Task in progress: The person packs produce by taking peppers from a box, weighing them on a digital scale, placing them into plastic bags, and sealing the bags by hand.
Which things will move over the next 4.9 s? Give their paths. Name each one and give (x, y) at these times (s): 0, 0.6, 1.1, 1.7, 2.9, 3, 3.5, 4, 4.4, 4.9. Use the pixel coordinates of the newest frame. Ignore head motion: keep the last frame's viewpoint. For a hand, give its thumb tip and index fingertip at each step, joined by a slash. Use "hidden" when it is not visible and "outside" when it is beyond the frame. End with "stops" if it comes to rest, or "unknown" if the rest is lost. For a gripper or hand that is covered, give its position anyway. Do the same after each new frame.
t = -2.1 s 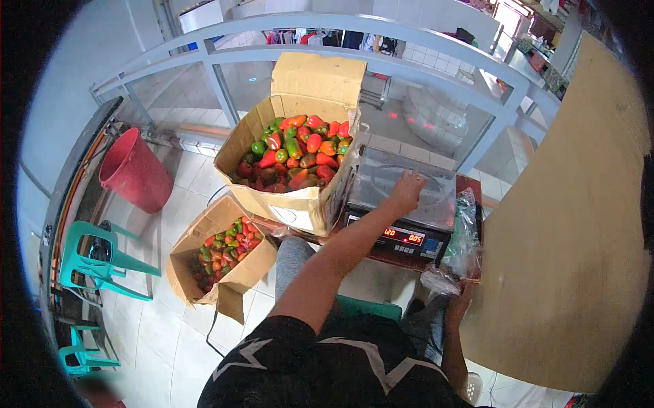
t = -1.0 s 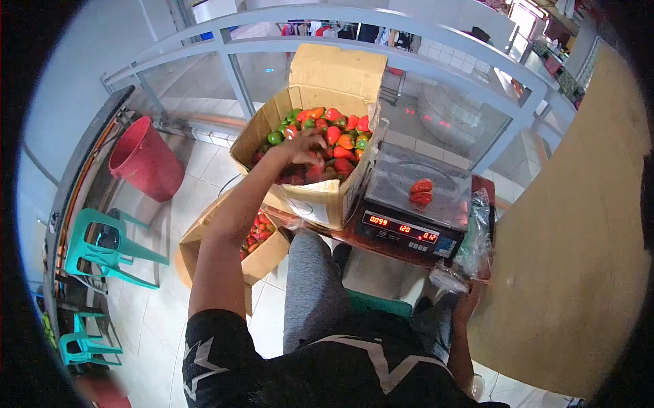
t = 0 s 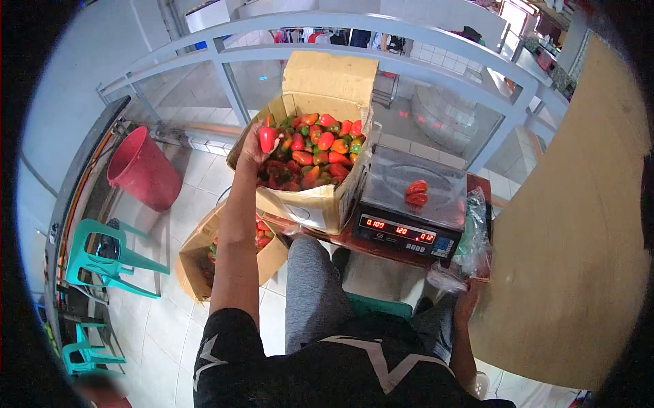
small green pepper: hidden hidden hidden (287, 114) (404, 173) (414, 178) (426, 176) stops
large red pepper: (267, 138) hidden hidden (297, 155) stops
clear plastic bag: (447, 278) (445, 281) (447, 282) (447, 283) (444, 281) (445, 282) (443, 284) (423, 280) (382, 265) (347, 269)
left hand: (261, 119)/(273, 123) (302, 157)/(304, 153) (301, 135)/(293, 126) (293, 117)/(287, 117) (413, 182)/(404, 165) (421, 196)/(414, 169) (433, 207)/(431, 173) (414, 254)/(415, 234) (369, 268)/(374, 257) (328, 263)/(329, 257)
right hand: (463, 289)/(466, 278) (461, 292)/(467, 281) (464, 287)/(467, 279) (465, 290)/(467, 281) (460, 293)/(465, 281) (461, 294)/(466, 280) (460, 296)/(466, 281) (452, 279)/(453, 266) (394, 259)/(397, 253) (405, 213)/(415, 186)

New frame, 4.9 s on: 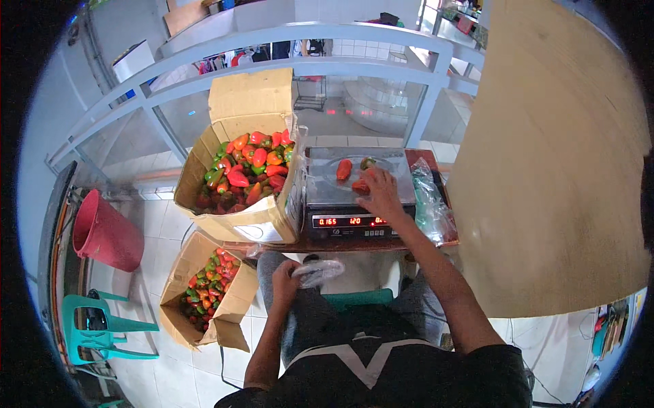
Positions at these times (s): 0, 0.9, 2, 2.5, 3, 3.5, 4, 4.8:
pair of red peppers: (361, 185) (365, 172) (383, 172) (337, 258) (345, 231) (317, 248) (298, 270) (312, 291)
clear plastic bag: (318, 272) (326, 271) (326, 252) (329, 241) (336, 230) (322, 237) (304, 254) (313, 278)
left hand: (299, 272)/(297, 266) (307, 276)/(303, 269) (307, 257)/(303, 250) (321, 238)/(322, 229) (339, 251)/(336, 253) (308, 238)/(310, 242) (287, 235)/(290, 239) (309, 242)/(315, 246)
right hand: (356, 204)/(358, 176) (353, 182)/(360, 163) (373, 178)/(378, 176) (334, 242)/(325, 246) (355, 212)/(339, 212) (317, 247)/(322, 240) (351, 177)/(349, 165) (311, 275)/(301, 266)

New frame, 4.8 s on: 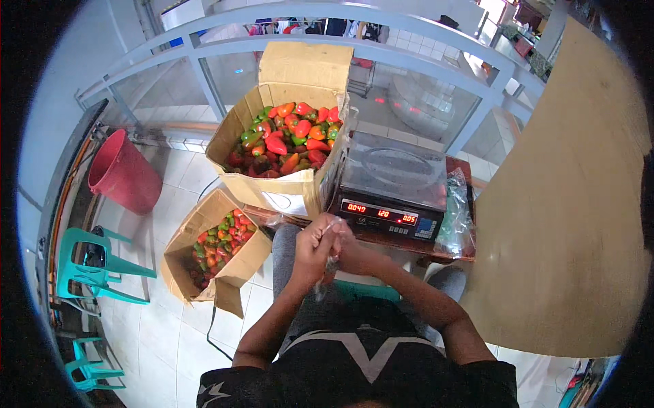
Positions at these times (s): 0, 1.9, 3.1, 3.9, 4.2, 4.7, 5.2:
pair of red peppers: (328, 273) (351, 270) (382, 255) (363, 239) (361, 236) (356, 247) (365, 232)
clear plastic bag: (329, 260) (395, 230) (387, 218) (367, 230) (363, 234) (361, 235) (375, 215)
left hand: (335, 224)/(339, 229) (364, 246)/(362, 254) (387, 230)/(388, 226) (361, 225)/(361, 212) (355, 224)/(354, 218) (359, 226)/(355, 220) (359, 207)/(356, 205)
right hand: (326, 257)/(319, 245) (444, 170)/(441, 169) (383, 166)/(379, 178) (370, 221)/(372, 207) (378, 227)/(383, 220) (420, 209)/(427, 206) (481, 167)/(475, 165)

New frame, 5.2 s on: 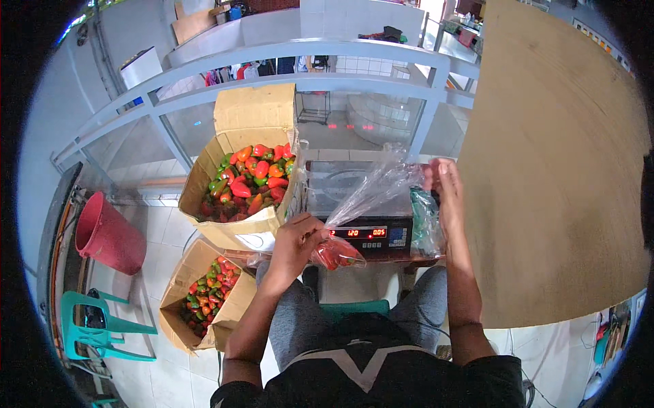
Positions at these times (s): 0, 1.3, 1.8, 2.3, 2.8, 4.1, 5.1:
pair of red peppers: (335, 254) (340, 266) (358, 261) (379, 255) (366, 206) (365, 239) hidden
clear plastic bag: (340, 237) (340, 258) (332, 223) (378, 249) (364, 205) (364, 235) (362, 224)
left hand: (324, 232)/(321, 231) (330, 245)/(325, 243) (327, 210)/(321, 214) (364, 243)/(362, 234) (346, 189)/(340, 187) (353, 219)/(348, 217) (353, 220)/(350, 217)
right hand: (433, 167)/(428, 167) (377, 214)/(377, 211) (338, 234)/(335, 230) (369, 222)/(362, 223) (353, 214)/(343, 219) (366, 216)/(368, 212) (358, 231)/(360, 230)

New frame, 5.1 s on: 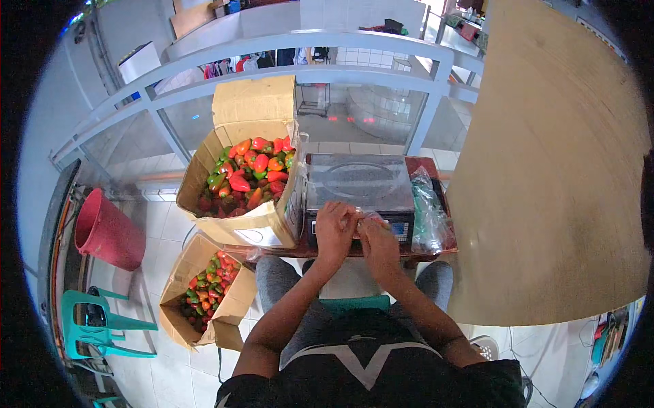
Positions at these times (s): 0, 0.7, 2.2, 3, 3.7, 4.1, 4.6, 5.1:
pair of red peppers: hidden (368, 219) (362, 232) (371, 235) (365, 227) (366, 242) (371, 249) (377, 255)
clear plastic bag: (364, 218) (365, 216) (362, 228) (372, 232) (365, 226) (367, 242) (372, 252) (379, 254)
left hand: (354, 214)/(351, 212) (359, 200)/(352, 196) (355, 209)/(352, 201) (360, 206)/(358, 202) (356, 201)/(354, 199) (355, 210)/(355, 206) (367, 225)/(365, 218) (379, 220)/(377, 214)
right hand: (359, 226)/(361, 225) (364, 193)/(366, 198) (363, 210)/(368, 207) (372, 204)/(367, 203) (366, 212)/(366, 208) (367, 210)/(365, 213) (375, 214)/(372, 215) (385, 227)/(381, 221)

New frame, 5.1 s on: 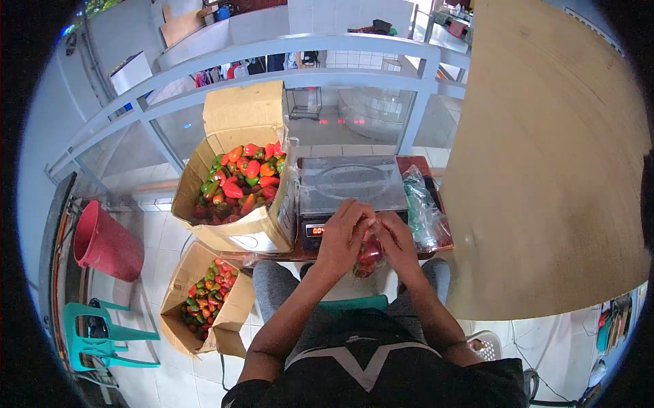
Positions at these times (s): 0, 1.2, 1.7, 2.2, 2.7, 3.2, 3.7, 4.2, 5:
pair of red peppers: (369, 255) (374, 275) (475, 307) (499, 373) hidden hidden hidden hidden hidden
clear plastic bag: (369, 254) (374, 278) (473, 307) (499, 373) (468, 387) (477, 373) (477, 384) hidden hidden
clear plastic bag: hidden hidden hidden hidden hidden hidden (429, 224) (429, 224) (404, 203)
left hand: (370, 220)/(367, 215) (370, 238)/(368, 234) (371, 236)/(370, 230) (351, 234)/(351, 233) (349, 238)/(349, 237) (341, 244)/(342, 242) (339, 245)/(338, 243) (335, 244)/(334, 241) (384, 222)/(370, 196)
right hand: (376, 227)/(372, 222) (382, 250)/(374, 239) (473, 277)/(467, 282) (500, 361)/(498, 363) (478, 364)/(475, 367) (476, 354)/(477, 358) (478, 335)/(475, 331) (437, 228)/(441, 221) (392, 200)/(394, 200)

